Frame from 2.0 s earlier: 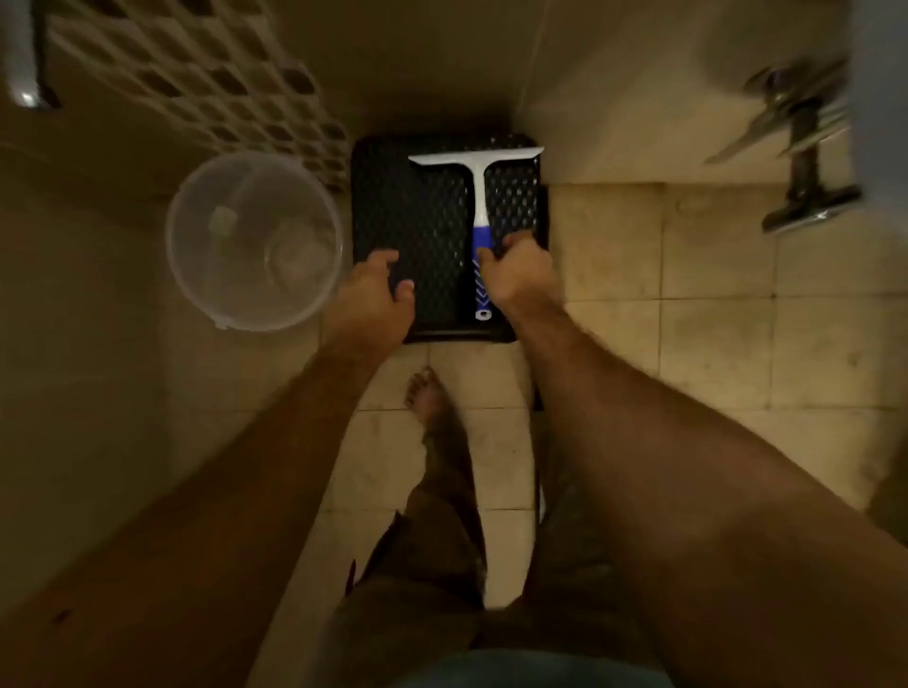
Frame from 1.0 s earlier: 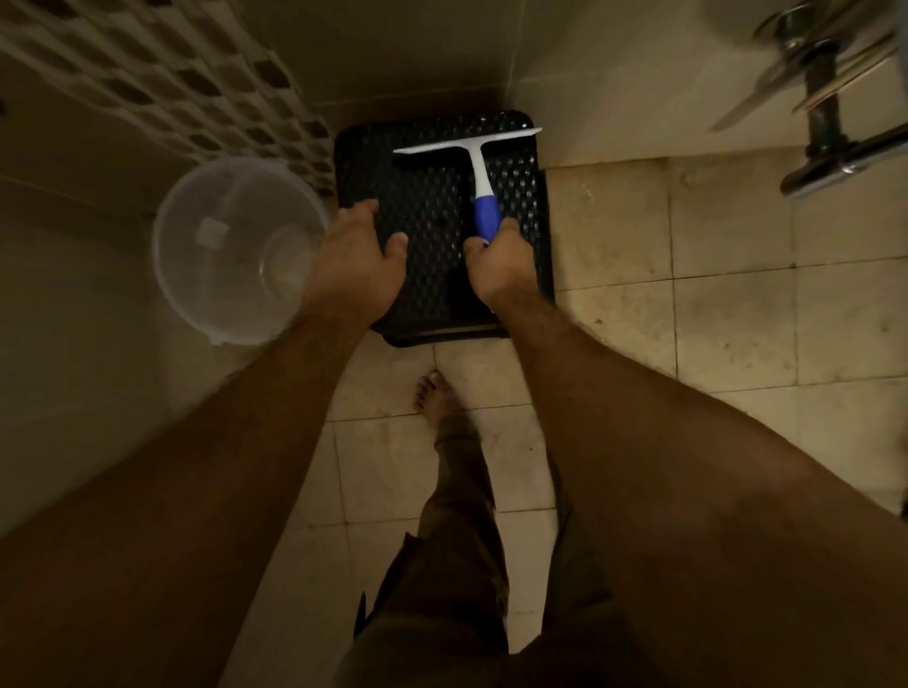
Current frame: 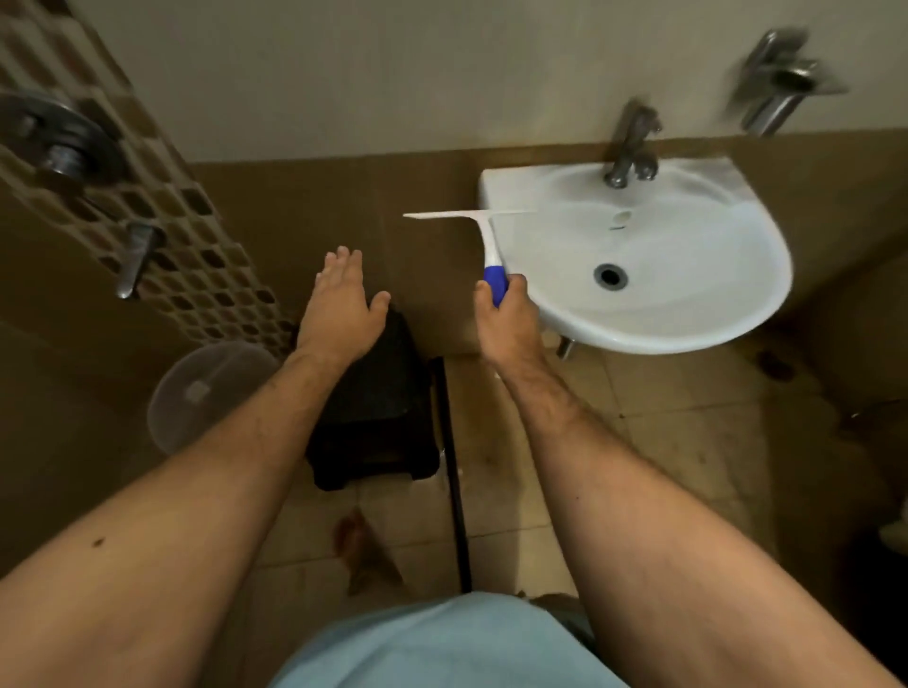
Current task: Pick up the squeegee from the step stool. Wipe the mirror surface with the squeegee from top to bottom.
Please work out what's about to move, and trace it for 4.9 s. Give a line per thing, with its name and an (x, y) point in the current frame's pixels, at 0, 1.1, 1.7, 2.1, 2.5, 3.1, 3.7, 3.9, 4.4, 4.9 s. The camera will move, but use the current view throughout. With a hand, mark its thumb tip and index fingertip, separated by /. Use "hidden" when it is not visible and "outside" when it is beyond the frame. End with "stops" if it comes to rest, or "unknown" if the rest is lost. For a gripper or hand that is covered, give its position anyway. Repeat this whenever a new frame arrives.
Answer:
white squeegee with blue handle: (490, 245) outside hidden hidden hidden hidden hidden hidden hidden hidden
left hand: (382, 289)/(348, 248) outside unknown
right hand: (483, 282)/(495, 292) outside unknown

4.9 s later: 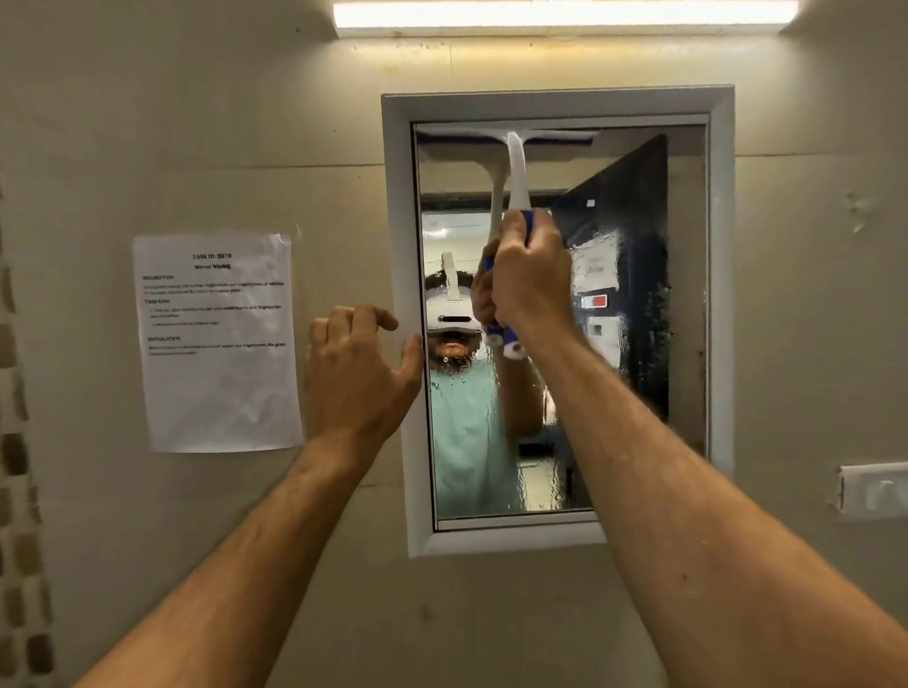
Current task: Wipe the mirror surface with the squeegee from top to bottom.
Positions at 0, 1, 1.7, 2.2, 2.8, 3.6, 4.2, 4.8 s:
white squeegee with blue handle: (518, 182) (521, 294) (520, 294) (524, 351) (529, 411) (531, 405) (535, 424) (536, 449)
left hand: (415, 337)/(388, 325) (414, 376)/(385, 360) (418, 376)/(387, 360) (415, 391)/(385, 372) (421, 405)/(390, 386) (424, 423)/(395, 405) (427, 437)/(398, 419) (439, 449)/(409, 430)
right hand: (511, 209)/(495, 226) (527, 324)/(493, 345) (528, 324)/(498, 348) (535, 387)/(509, 403) (536, 455)/(510, 454) (537, 440)/(514, 464) (541, 462)/(520, 488) (540, 487)/(521, 512)

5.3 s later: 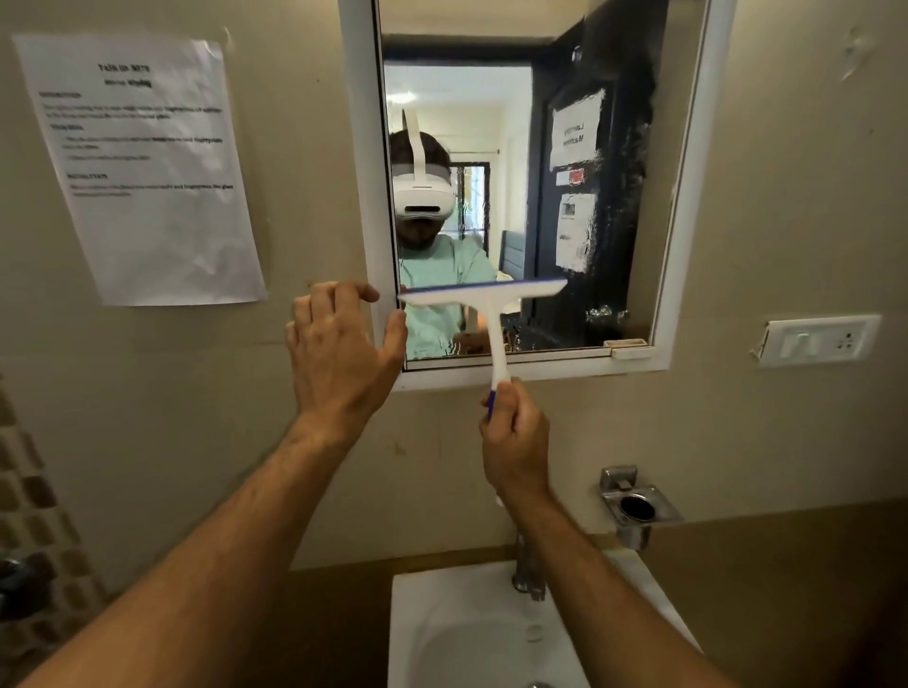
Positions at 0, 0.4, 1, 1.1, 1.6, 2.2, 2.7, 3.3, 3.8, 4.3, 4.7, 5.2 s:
white squeegee with blue handle: (497, 348) (495, 391) (505, 404) (507, 394) (503, 397) (498, 372) (494, 312) (492, 270) (492, 207) (495, 278) (491, 282) (491, 153)
left hand: (398, 312)/(371, 296) (408, 328)/(380, 311) (416, 324)/(379, 301) (420, 328)/(385, 302) (416, 343)/(381, 318) (410, 312)/(374, 285) (411, 290)/(370, 262) (392, 277)/(357, 250) (400, 250)/(362, 222) (388, 241)/(355, 222) (381, 258)/(353, 240) (387, 230)/(358, 209)
right hand: (502, 382)/(482, 404) (498, 427)/(481, 446) (512, 442)/(495, 462) (513, 427)/(494, 450) (508, 430)/(491, 452) (502, 407)/(484, 427) (497, 346)/(475, 367) (498, 306)/(476, 327) (502, 238)/(475, 270) (498, 314)/(475, 330) (496, 317)/(474, 331) (497, 188)/(468, 220)

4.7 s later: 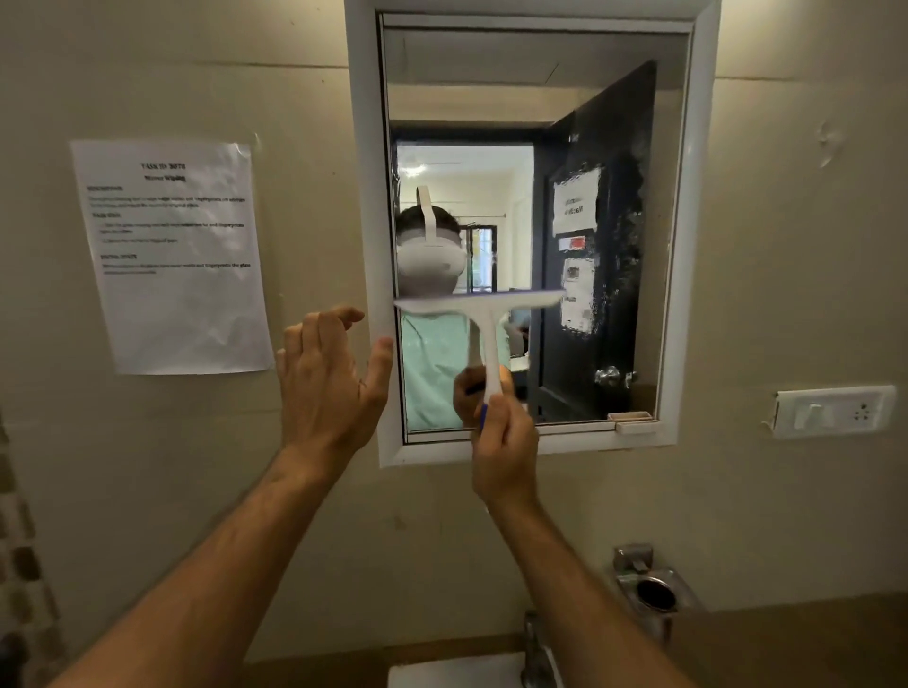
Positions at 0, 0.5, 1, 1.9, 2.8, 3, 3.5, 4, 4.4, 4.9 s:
white squeegee with blue handle: (491, 359) (489, 243) (493, 163) (488, 147) (489, 187) (490, 293) (492, 254) (502, 395) (530, 248) (535, 322)
left hand: (383, 339)/(358, 320) (390, 313)/(363, 292) (396, 289)/(367, 272) (396, 235)/(370, 218) (406, 247)/(379, 232) (397, 272)/(369, 253) (409, 293)/(379, 277) (434, 308)/(405, 291) (452, 285)/(426, 270) (463, 303)/(441, 284)
right hand: (496, 394)/(475, 406) (495, 274)/(468, 303) (502, 193)/(469, 226) (496, 172)/(464, 207) (496, 215)/(468, 242) (493, 325)/(469, 348) (499, 287)/(476, 307) (508, 431)/(486, 448) (536, 277)/(506, 297) (543, 354)/(514, 361)

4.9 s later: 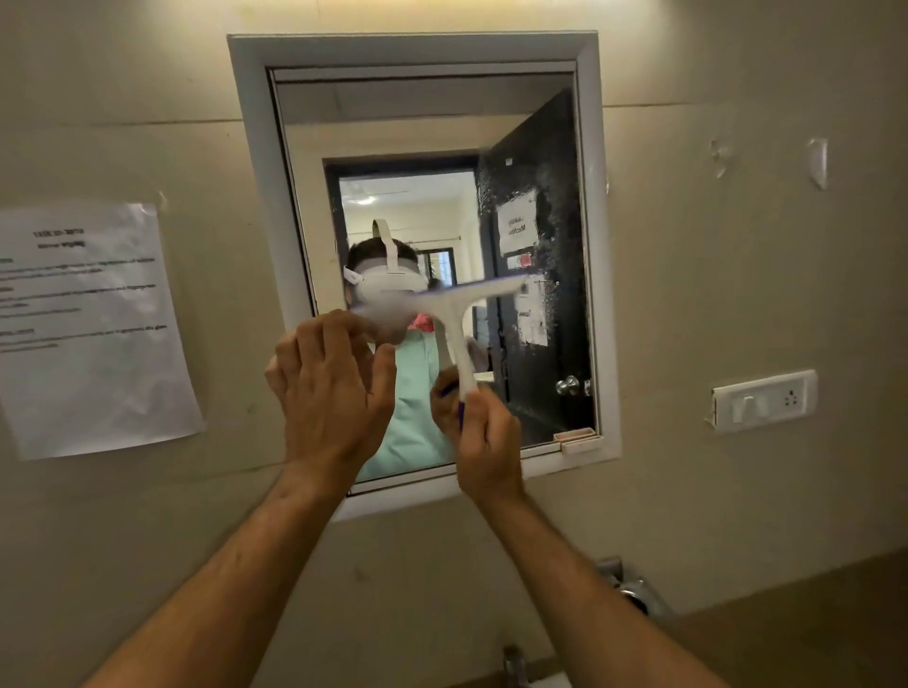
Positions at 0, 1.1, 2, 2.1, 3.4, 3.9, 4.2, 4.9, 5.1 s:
white squeegee with blue handle: (461, 356) (480, 393) (488, 482) (490, 487) (488, 491) (507, 506) (535, 403) (532, 389) (528, 459)
left hand: (381, 348)/(358, 330) (386, 379)/(363, 361) (422, 419)/(390, 394) (422, 424)/(393, 401) (368, 501)/(342, 474) (404, 474)/(372, 452) (474, 425)/(436, 408) (470, 394)/(436, 374) (462, 397)/(434, 376)
right hand: (471, 388)/(446, 397) (484, 428)/(466, 445) (502, 518)/(487, 544) (504, 520)/(489, 546) (501, 529)/(484, 560) (523, 542)/(513, 573) (549, 433)/(530, 457) (546, 423)/(522, 431) (543, 492)/(527, 515)

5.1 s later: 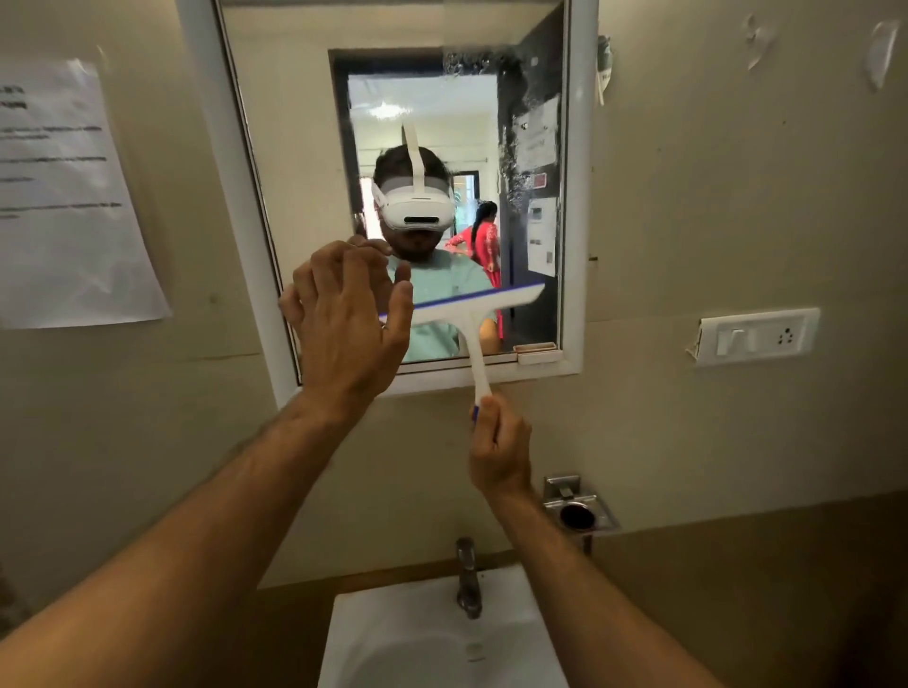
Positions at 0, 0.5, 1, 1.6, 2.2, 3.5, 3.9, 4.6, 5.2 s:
white squeegee with blue handle: (478, 362) (470, 307) (410, 385) (395, 405) (417, 384) (428, 231) (435, 56) outside outside
left hand: (402, 287)/(377, 264) (393, 287)/(368, 266) (311, 309)/(292, 291) (288, 325)/(270, 305) (344, 317)/(319, 302) (317, 204)/(289, 168) (306, 134)/(278, 91) (312, 103)/(287, 62) (322, 105)/(291, 64)
right hand: (488, 394)/(472, 415) (472, 345)/(452, 354) (414, 422)/(397, 443) (402, 439)/(387, 461) (426, 418)/(415, 440) (435, 266)/(415, 295) (449, 87)/(420, 137) (444, 26)/(413, 79) (447, 2)/(418, 45)

